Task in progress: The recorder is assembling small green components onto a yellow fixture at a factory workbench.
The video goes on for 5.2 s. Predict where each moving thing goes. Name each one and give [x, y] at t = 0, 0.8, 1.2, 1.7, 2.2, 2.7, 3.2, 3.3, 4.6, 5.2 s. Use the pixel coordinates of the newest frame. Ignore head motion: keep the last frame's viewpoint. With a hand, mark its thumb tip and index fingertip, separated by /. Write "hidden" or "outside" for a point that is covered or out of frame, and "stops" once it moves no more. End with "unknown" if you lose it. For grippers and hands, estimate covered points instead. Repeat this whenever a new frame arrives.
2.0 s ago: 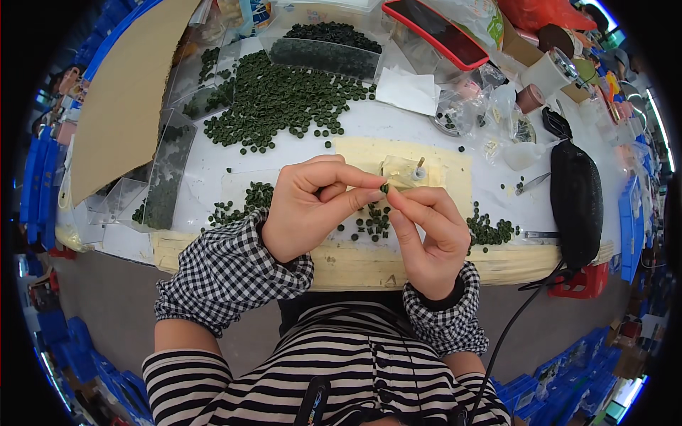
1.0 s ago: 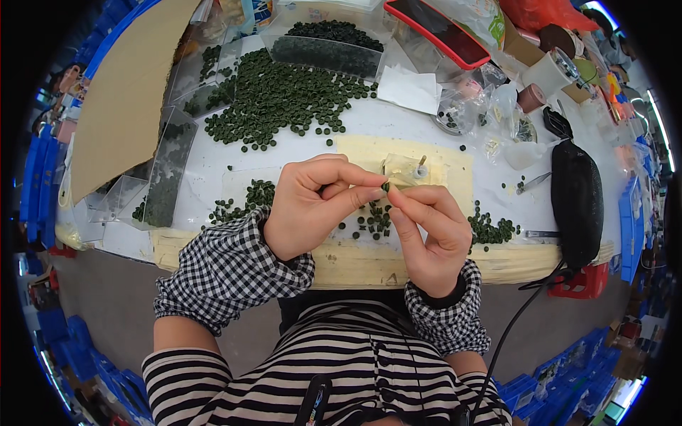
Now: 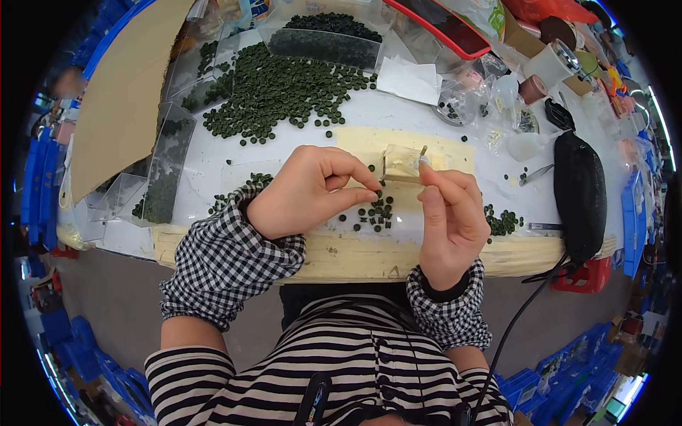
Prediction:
thin glue applicator pin: [424, 151] [424, 151] [420, 153] [419, 172] [410, 171] [406, 171] [437, 157] [427, 153] stops
small dark green round button: hidden hidden hidden [380, 168] [380, 172] [382, 173] [380, 170] [377, 166] [386, 188] [389, 187]
left hand: [367, 200]/[372, 187] [326, 126]/[350, 126] [336, 128]/[361, 128] [361, 159]/[388, 158] [367, 166]/[395, 162] [369, 169]/[395, 162] [365, 168]/[388, 162] [362, 166]/[383, 160] [379, 195]/[385, 180] [378, 200]/[383, 182]
right hand: [421, 190]/[423, 168] [433, 156]/[439, 139] [438, 153]/[446, 148] [448, 166]/[454, 161] [446, 161]/[434, 157] [434, 162]/[428, 158] [446, 150]/[457, 150] [434, 155]/[444, 146] [413, 194]/[417, 191] [401, 186]/[403, 185]

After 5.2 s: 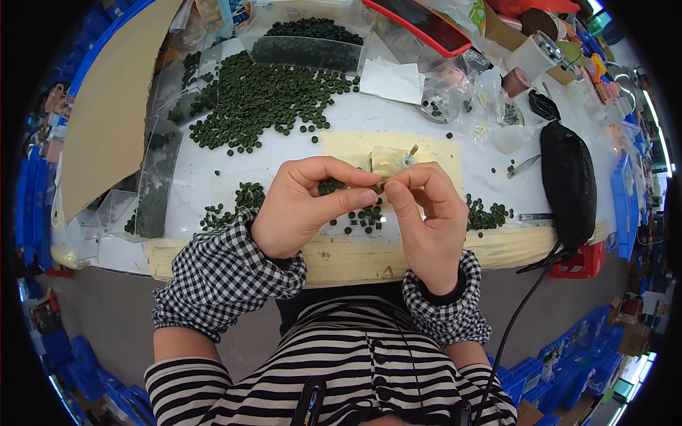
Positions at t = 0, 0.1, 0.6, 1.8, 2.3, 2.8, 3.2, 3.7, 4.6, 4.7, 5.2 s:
small dark green round button: [377, 189] [378, 189] [377, 183] [371, 174] [372, 177] stops
left hand: [367, 201]/[371, 183] [367, 201]/[371, 183] [364, 197]/[368, 179] [362, 183]/[365, 167] [359, 185]/[365, 174] [359, 186]/[365, 173] stops

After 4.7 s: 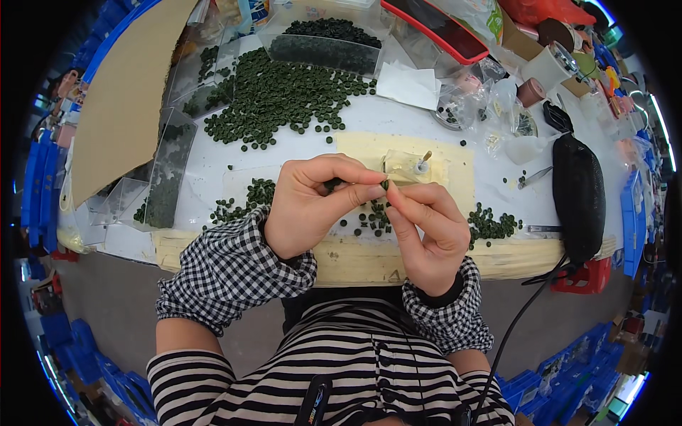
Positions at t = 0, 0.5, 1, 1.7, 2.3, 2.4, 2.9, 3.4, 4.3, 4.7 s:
small dark green round button: [385, 184] [387, 184] [390, 182] [387, 184] [387, 185] [387, 184] [389, 184] [388, 184] [352, 196] [345, 193]
left hand: [370, 194]/[378, 182] [372, 194]/[379, 180] [375, 194]/[382, 178] [369, 195]/[381, 180] [370, 194]/[383, 181] [371, 195]/[383, 178] [376, 195]/[385, 175] [373, 193]/[384, 177] [351, 190]/[353, 178] [306, 119]/[321, 110]
right hand: [389, 212]/[389, 187] [391, 210]/[390, 186] [395, 207]/[396, 181] [393, 209]/[393, 184] [392, 209]/[391, 187] [392, 208]/[392, 186] [395, 207]/[397, 184] [394, 205]/[396, 182] [425, 189]/[428, 169] [375, 224]/[393, 196]

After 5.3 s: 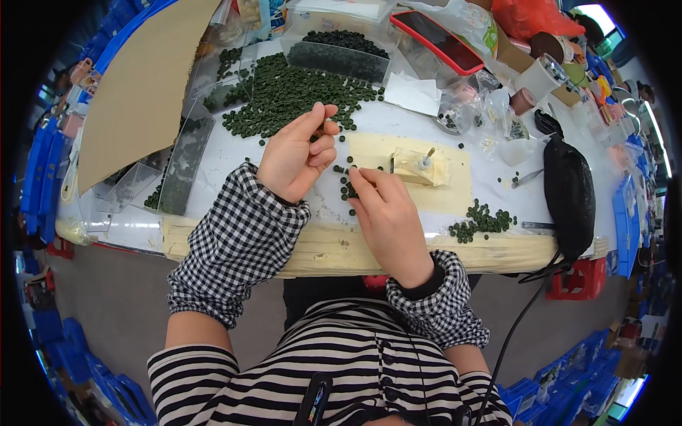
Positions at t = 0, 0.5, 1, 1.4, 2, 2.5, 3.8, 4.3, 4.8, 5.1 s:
translucent white glue bottle: [516, 151] [516, 151] [516, 151] [516, 151] [516, 151] [516, 151] [487, 178] [497, 171] stops
left hand: [315, 106]/[333, 114] [310, 108]/[328, 106] [308, 112]/[327, 115] [311, 110]/[327, 114] [321, 119]/[335, 113] [347, 126]/[360, 130] [354, 146]/[366, 146] stops
right hand: [359, 205]/[357, 176] [414, 317]/[398, 306] [396, 249]/[400, 235] [385, 242]/[391, 227] [379, 245]/[386, 229] [421, 317]/[417, 307] [499, 196]/[499, 165] [512, 188]/[506, 156] stops

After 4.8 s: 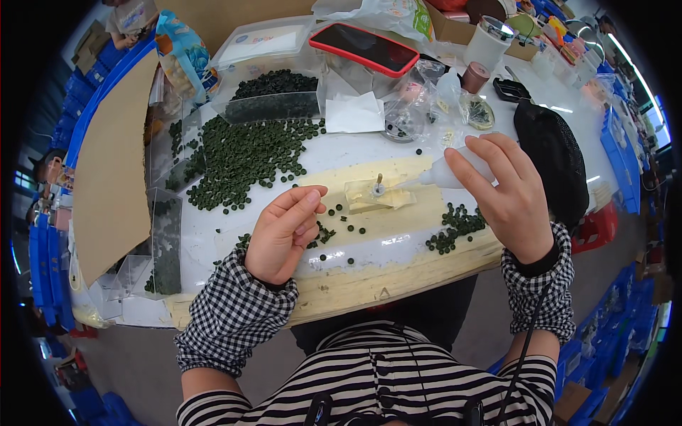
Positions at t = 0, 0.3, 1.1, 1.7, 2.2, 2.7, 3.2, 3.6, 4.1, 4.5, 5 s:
thin glue applicator pin: [379, 180] [379, 180] [379, 180] [379, 180] [380, 181] [372, 206] [367, 207] [393, 175] [384, 181] stops
translucent white glue bottle: [456, 170] [457, 170] [475, 138] stops
small dark green round button: hidden hidden hidden hidden [350, 203] [355, 214] [357, 220] [357, 220] [348, 219] stops
left hand: [309, 194]/[323, 192] [309, 194]/[322, 191] [316, 202]/[327, 192] [326, 201]/[339, 190] [335, 204]/[352, 194] [338, 209]/[357, 212] [341, 212]/[360, 219] [342, 214]/[358, 217] [335, 213]/[350, 211] [335, 213]/[350, 211] [336, 218]/[349, 209]
right hand: [481, 183]/[462, 152] [479, 181]/[461, 153] [476, 144]/[483, 130] [418, 184]/[418, 175] [393, 181]/[394, 174] [382, 188]/[386, 185] [378, 190]/[379, 190] [403, 162]/[411, 163] [481, 187]/[484, 177] [466, 202]/[465, 195] [442, 203]/[444, 200]

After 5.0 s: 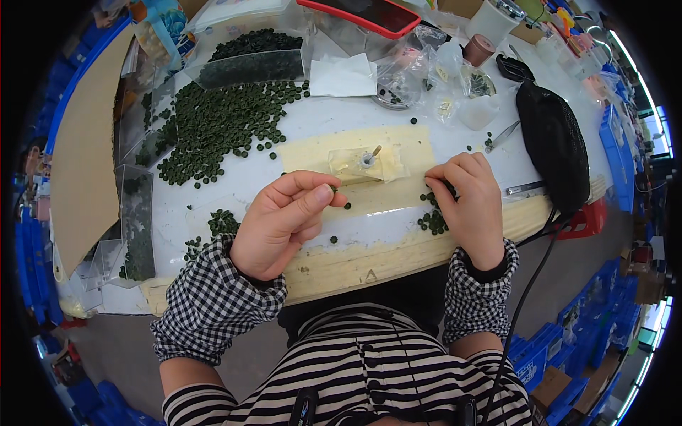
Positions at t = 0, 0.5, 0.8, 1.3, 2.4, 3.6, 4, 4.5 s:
left hand: [319, 192]/[333, 181] [323, 195]/[338, 180] [323, 195]/[338, 179] [327, 200]/[341, 188] [326, 200]/[337, 194] [332, 209]/[337, 188] stops
right hand: [437, 178]/[440, 176] [432, 176]/[439, 175] [427, 176]/[435, 178] [369, 207]/[363, 188] [356, 212]/[351, 198] [352, 218]/[344, 196] stops

